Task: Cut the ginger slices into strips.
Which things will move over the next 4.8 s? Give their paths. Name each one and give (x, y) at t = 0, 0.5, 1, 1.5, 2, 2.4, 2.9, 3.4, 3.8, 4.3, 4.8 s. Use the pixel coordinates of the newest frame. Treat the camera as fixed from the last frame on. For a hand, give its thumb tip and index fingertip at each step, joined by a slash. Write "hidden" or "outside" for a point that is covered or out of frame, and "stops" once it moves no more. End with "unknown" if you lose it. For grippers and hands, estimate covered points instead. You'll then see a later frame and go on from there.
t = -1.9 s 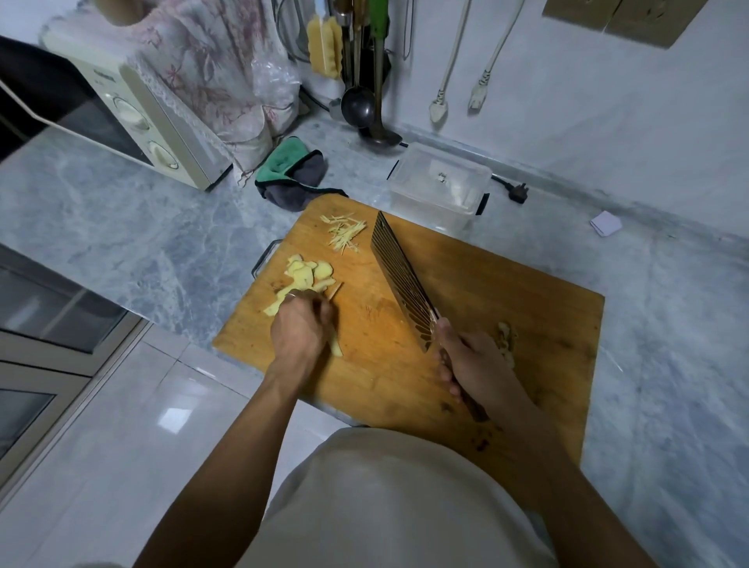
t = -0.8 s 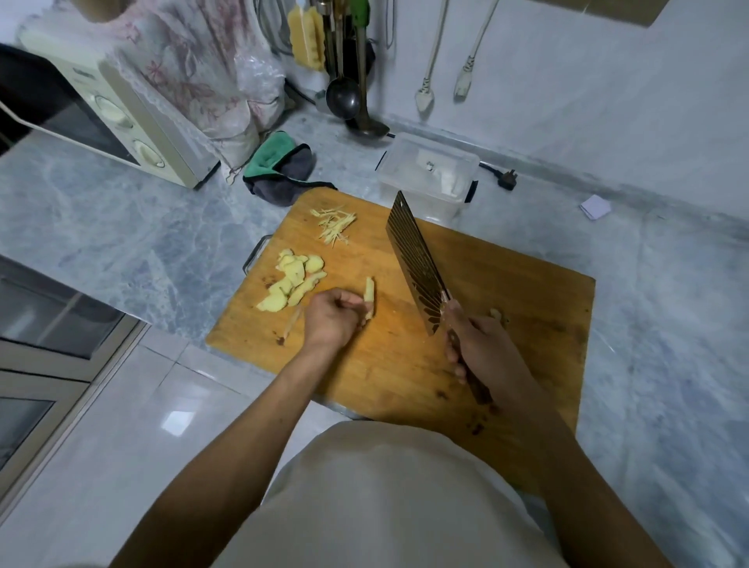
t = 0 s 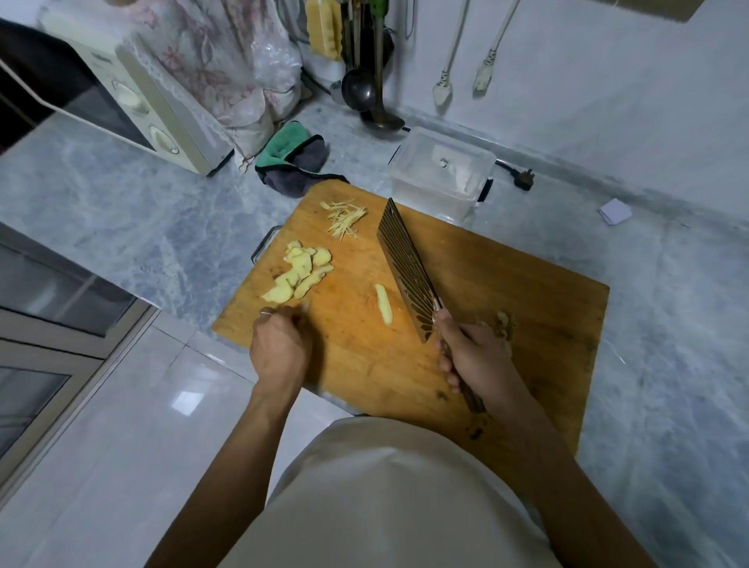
cleaver with patterned blade: (412, 279) (422, 284) (420, 283) (423, 283) (410, 296) (396, 306) (428, 299) (415, 304) (410, 300) (406, 292) (397, 299)
long ginger slice: (384, 303) (384, 303) (384, 303) (385, 302) (386, 303) (389, 305) (393, 308) (395, 309) (399, 313) (394, 308) (396, 308)
thin ginger sliver: (309, 312) (322, 308) (336, 305) hidden hidden hidden hidden hidden hidden hidden hidden
left hand: (295, 316)/(295, 316) (313, 322)/(305, 324) (327, 311)/(331, 300) (375, 314)/(386, 299) (389, 298)/(380, 315) (379, 316)/(384, 326) (385, 306)/(390, 315) (375, 307)/(378, 310) (373, 323)/(389, 302) (373, 324)/(385, 305) (387, 328)/(385, 311)
right hand: (436, 308)/(433, 350) (446, 314)/(440, 355) (446, 314)/(438, 354) (448, 312)/(443, 355) (441, 321)/(444, 365) (439, 333)/(453, 375) (469, 325)/(481, 367) (451, 329)/(465, 368) (449, 326)/(469, 369) (444, 325)/(466, 367) (437, 324)/(461, 363)

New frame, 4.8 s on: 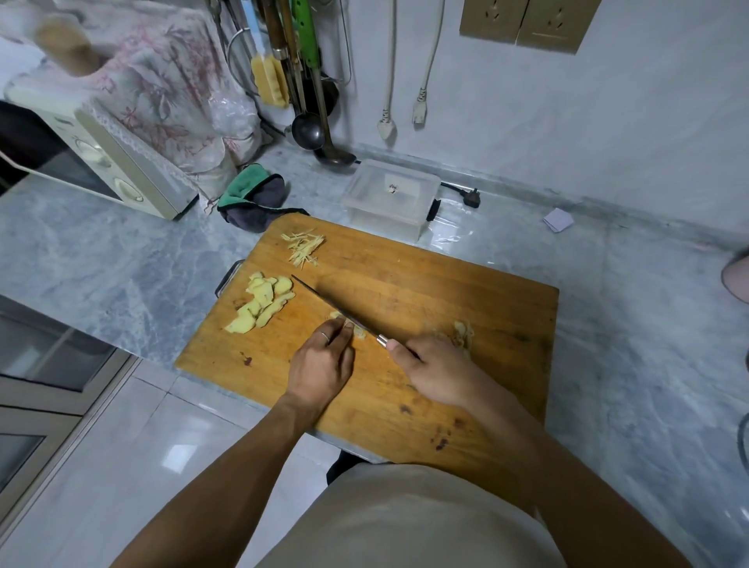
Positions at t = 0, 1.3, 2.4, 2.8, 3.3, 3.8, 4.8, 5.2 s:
cleaver with patterned blade: (346, 315) (341, 325) (335, 320) (337, 323) (333, 321) stops
left hand: (347, 347)/(346, 332) (346, 348)/(345, 350) (346, 352)/(348, 346) (347, 353)/(347, 352) (347, 352)/(344, 357) (346, 352)/(347, 352) (347, 351)/(349, 351) (349, 354)/(343, 365)
right hand: (386, 336)/(414, 372) (373, 354)/(389, 370) (370, 349)/(388, 373) (373, 353)/(393, 380) (366, 352)/(384, 373) (371, 350)/(391, 380) (368, 349)/(387, 379) (366, 352)/(386, 377)

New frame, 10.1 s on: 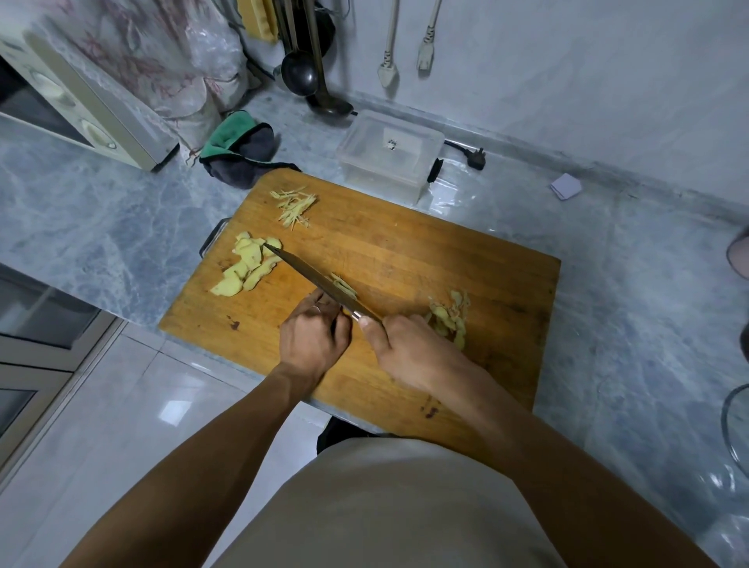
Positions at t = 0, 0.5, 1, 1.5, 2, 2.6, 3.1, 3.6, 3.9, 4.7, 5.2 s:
cleaver with patterned blade: (322, 282) (320, 285) (318, 284) (323, 273) (333, 270) (319, 276) (316, 269) (317, 267) (326, 266) stops
left hand: (339, 318)/(335, 325) (341, 317)/(330, 337) (341, 328)/(330, 340) (335, 313)/(339, 305) (331, 309)/(336, 292) stops
right hand: (359, 311)/(381, 350) (359, 319)/(378, 346) (354, 319)/(373, 350) (367, 301)/(388, 343) (377, 292)/(383, 343) (359, 308)/(370, 347) (354, 303)/(362, 347) (353, 298)/(363, 347) (365, 288)/(378, 339) (367, 287)/(387, 337) (370, 286)/(393, 336)

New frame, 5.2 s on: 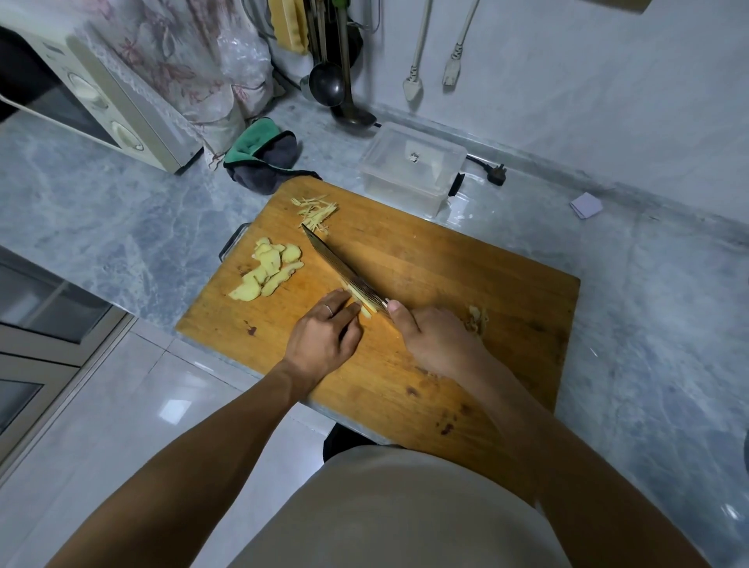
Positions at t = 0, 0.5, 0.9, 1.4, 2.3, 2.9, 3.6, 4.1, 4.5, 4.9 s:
cleaver with patterned blade: (348, 273) (349, 273) (347, 274) (342, 271) (342, 269) (346, 276) (345, 270) (346, 273) (343, 276) (333, 278)
right hand: (392, 298)/(413, 350) (392, 300)/(410, 352) (391, 303)/(411, 353) (380, 301)/(397, 348) (384, 297)/(397, 347) (385, 305)/(396, 361) (374, 309)/(378, 358) (378, 307)/(387, 360) (377, 315)/(386, 367) (366, 317)/(373, 364)

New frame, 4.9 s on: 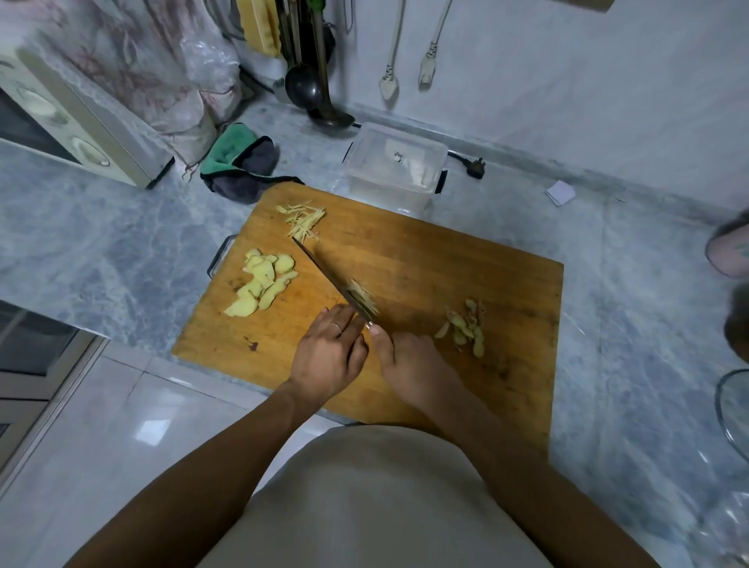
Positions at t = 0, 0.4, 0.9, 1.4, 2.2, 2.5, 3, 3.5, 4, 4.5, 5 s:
cleaver with patterned blade: (337, 287) (345, 288) (341, 287) (342, 290) (345, 293) (347, 289) (347, 288) (370, 273) (359, 335) (370, 333) (367, 329)
left hand: (358, 337)/(361, 319) (357, 337)/(357, 320) (358, 337)/(357, 322) (358, 337)/(357, 322) (357, 336)/(360, 320) (357, 335)/(358, 320) (358, 336)/(359, 320) (327, 311)/(338, 295) (353, 319)/(367, 315) (352, 284)/(372, 276) (332, 294)/(358, 299)
right hand: (375, 322)/(387, 368) (383, 328)/(397, 371) (378, 327)/(392, 370) (380, 330)/(394, 374) (382, 332)/(397, 379) (386, 328)/(399, 375) (385, 325)/(400, 374) (411, 308)/(437, 351) (385, 359)/(412, 345) (395, 359)/(425, 359) (408, 358)/(436, 351)

